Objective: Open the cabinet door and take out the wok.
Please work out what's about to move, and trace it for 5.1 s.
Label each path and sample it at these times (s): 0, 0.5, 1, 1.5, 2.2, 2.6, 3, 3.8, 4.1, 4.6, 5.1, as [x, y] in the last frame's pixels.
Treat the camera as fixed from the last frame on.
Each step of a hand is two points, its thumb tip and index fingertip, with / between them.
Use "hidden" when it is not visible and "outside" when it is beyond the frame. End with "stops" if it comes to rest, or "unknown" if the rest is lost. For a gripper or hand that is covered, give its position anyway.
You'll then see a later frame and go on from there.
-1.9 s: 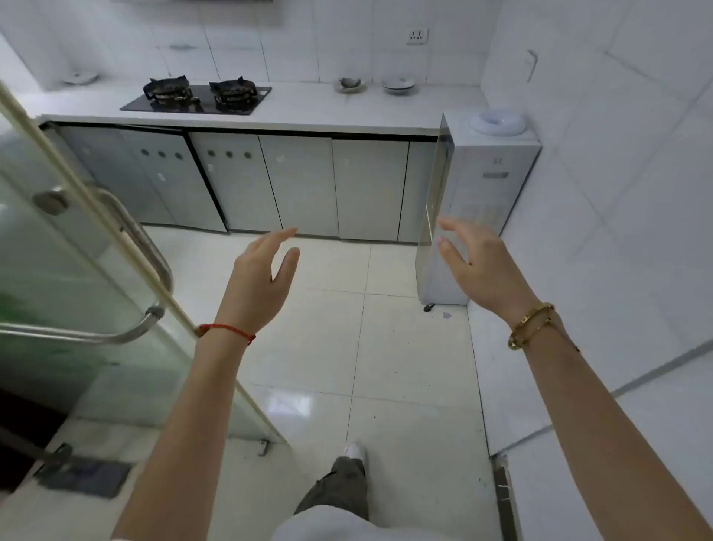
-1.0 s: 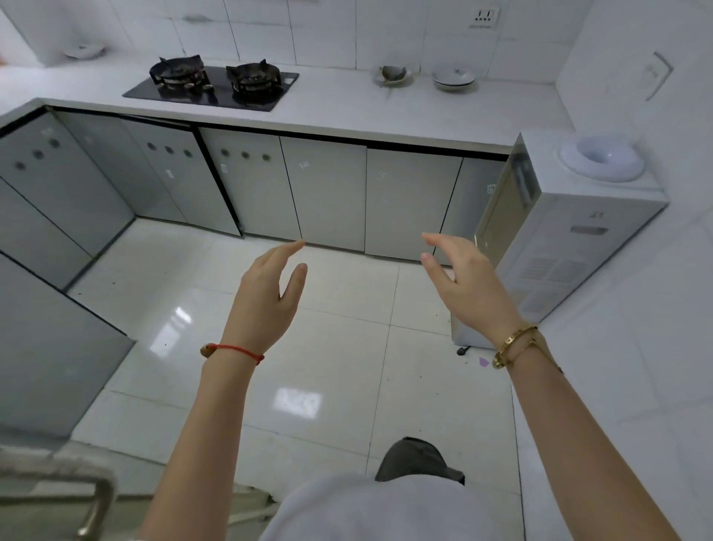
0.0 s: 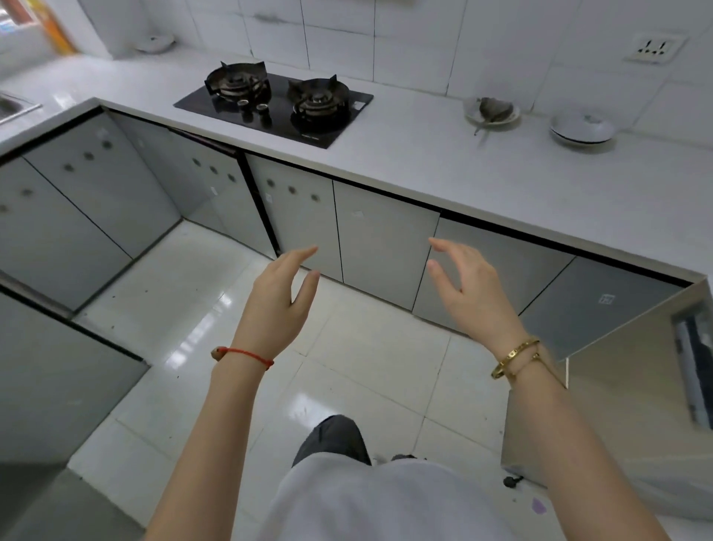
grey cabinet door with black trim: [495, 277] [495, 277] [495, 277] [495, 277] [495, 277] [495, 277] [495, 277] [485, 274] [479, 280] [476, 296] [487, 316]
left hand: [315, 272]/[316, 249] [346, 168]/[350, 155] [372, 116]/[380, 110] [379, 139]/[388, 133] [391, 228]/[399, 222] [400, 254]/[407, 247] [412, 247]/[418, 238] [425, 249]/[432, 236] [425, 253]/[433, 244] [429, 275]/[426, 272] [440, 312]/[448, 303]
right hand: [432, 261]/[431, 242] [421, 175]/[425, 165] [425, 135]/[431, 130] [429, 155]/[435, 151] [422, 243]/[428, 239] [419, 267]/[424, 262] [434, 245]/[439, 242] [443, 214]/[439, 216] [441, 221]/[437, 226] [440, 248]/[438, 250] [450, 279]/[457, 289]

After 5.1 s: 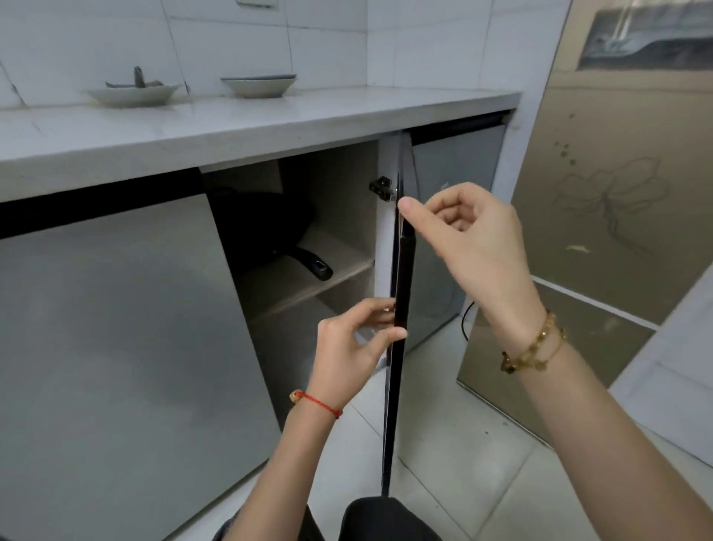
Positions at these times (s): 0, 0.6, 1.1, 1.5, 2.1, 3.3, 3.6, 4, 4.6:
grey cabinet door with black trim: [402, 303] [452, 298] [472, 285] [475, 278] [473, 279] [478, 271] stops
black wok: [258, 229] [258, 229] [258, 229] [258, 229] [258, 229] [258, 229] [258, 229] [258, 229] [243, 229]
left hand: [401, 332]/[396, 302] [529, 326]/[521, 283] [577, 313]/[585, 258] [577, 305]/[587, 252] [575, 306]/[588, 251] [353, 278]/[339, 251] [301, 273]/[286, 265] [283, 252]/[288, 258] [290, 249]/[294, 254]
right hand: [403, 196]/[422, 215] [590, 193]/[576, 195] [650, 192]/[659, 165] [653, 188]/[664, 158] [653, 189]/[667, 155] [384, 226]/[382, 212] [320, 237]/[322, 230] [293, 252]/[303, 250] [291, 261]/[295, 264]

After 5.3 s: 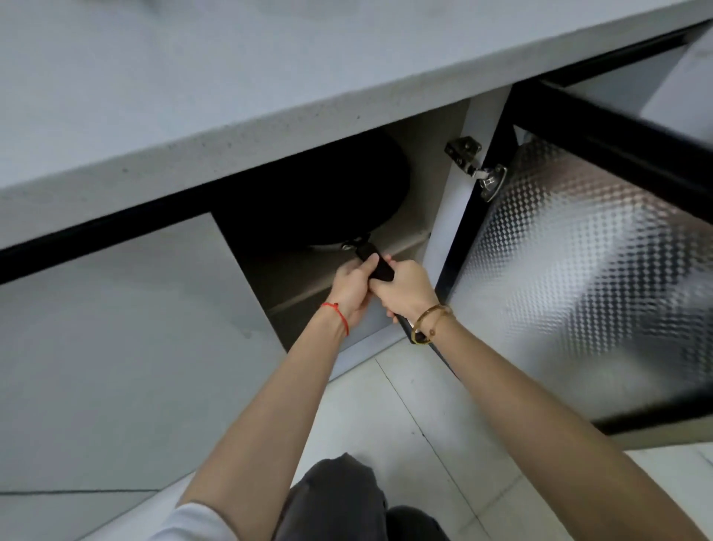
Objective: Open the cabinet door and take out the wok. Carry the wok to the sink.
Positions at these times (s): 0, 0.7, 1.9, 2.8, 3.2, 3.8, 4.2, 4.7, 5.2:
black wok: [314, 192] [370, 228] hidden hidden hidden hidden hidden hidden hidden
left hand: [376, 259]/[385, 261] [460, 365]/[479, 362] unknown
right hand: [373, 281]/[377, 276] [450, 400]/[454, 400] unknown

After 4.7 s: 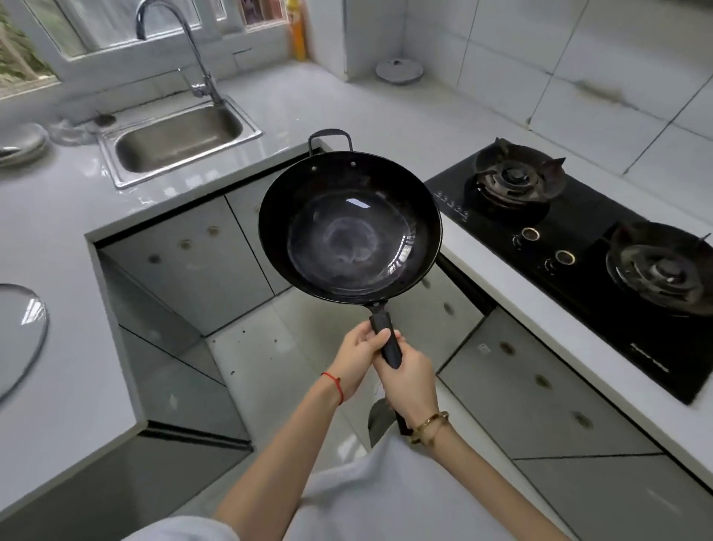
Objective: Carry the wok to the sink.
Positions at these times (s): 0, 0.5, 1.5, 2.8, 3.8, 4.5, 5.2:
black wok: [350, 228] [355, 128] [396, 70] [401, 93] stops
left hand: [390, 334]/[394, 331] [383, 213]/[386, 211] [368, 124]/[377, 129] [362, 137]/[371, 143] [346, 136]/[354, 139] [350, 133]/[357, 139] [363, 139]/[351, 139]
right hand: [377, 345]/[376, 348] [372, 224]/[377, 224] [353, 126]/[359, 127] [347, 139]/[355, 143] [365, 151]/[365, 161] [355, 138]/[353, 150] [346, 141]/[338, 142]

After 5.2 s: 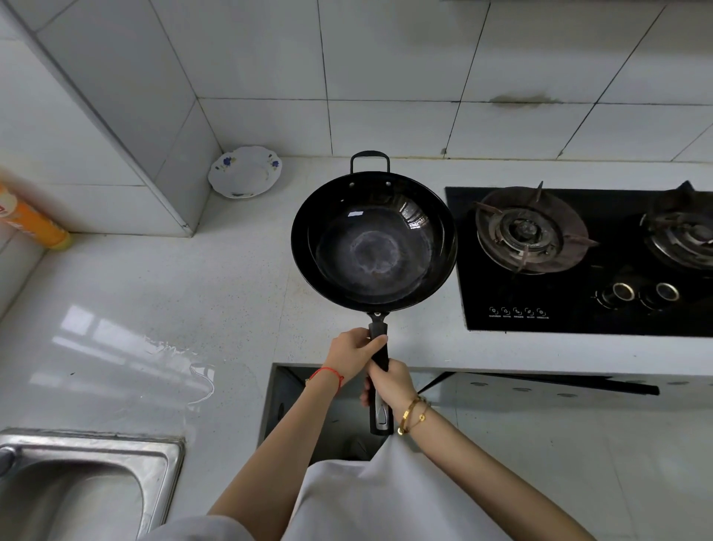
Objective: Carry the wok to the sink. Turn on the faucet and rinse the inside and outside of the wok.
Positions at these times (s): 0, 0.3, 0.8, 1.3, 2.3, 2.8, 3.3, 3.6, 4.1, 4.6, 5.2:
black wok: [374, 241] [373, 242] [367, 236] [333, 231] [197, 454] outside outside outside outside outside outside
left hand: [383, 338]/[371, 354] [390, 337]/[381, 352] [386, 332]/[382, 346] [378, 327]/[378, 334] [332, 461]/[337, 462] outside outside outside outside outside outside
right hand: [367, 363]/[366, 378] [370, 361]/[367, 381] [371, 359]/[370, 379] [368, 357]/[371, 374] [348, 495]/[364, 510] outside outside outside outside outside outside

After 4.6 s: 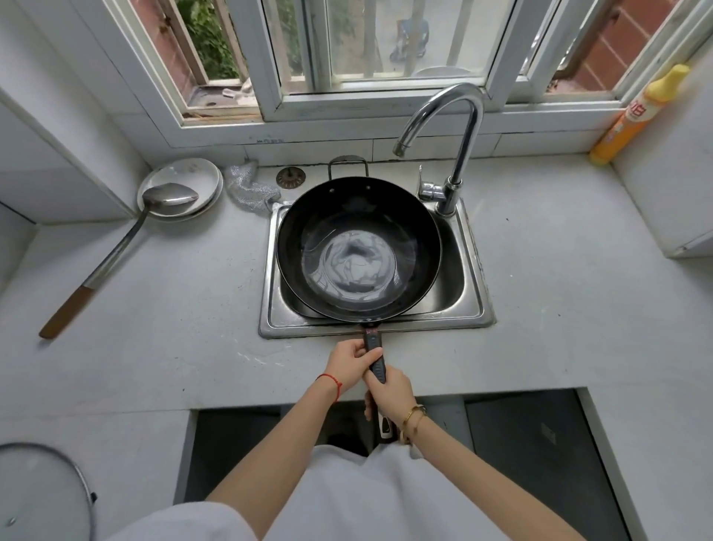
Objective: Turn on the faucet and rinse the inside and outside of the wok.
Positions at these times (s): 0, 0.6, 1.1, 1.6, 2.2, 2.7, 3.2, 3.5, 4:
right hand: [363, 366]/[363, 380] [432, 263]/[420, 257] [426, 194]/[423, 173] [422, 195]/[419, 173] [419, 197]/[412, 172] [424, 199]/[412, 181] [419, 280]/[416, 294] [385, 346]/[392, 350] [363, 375]/[364, 388]

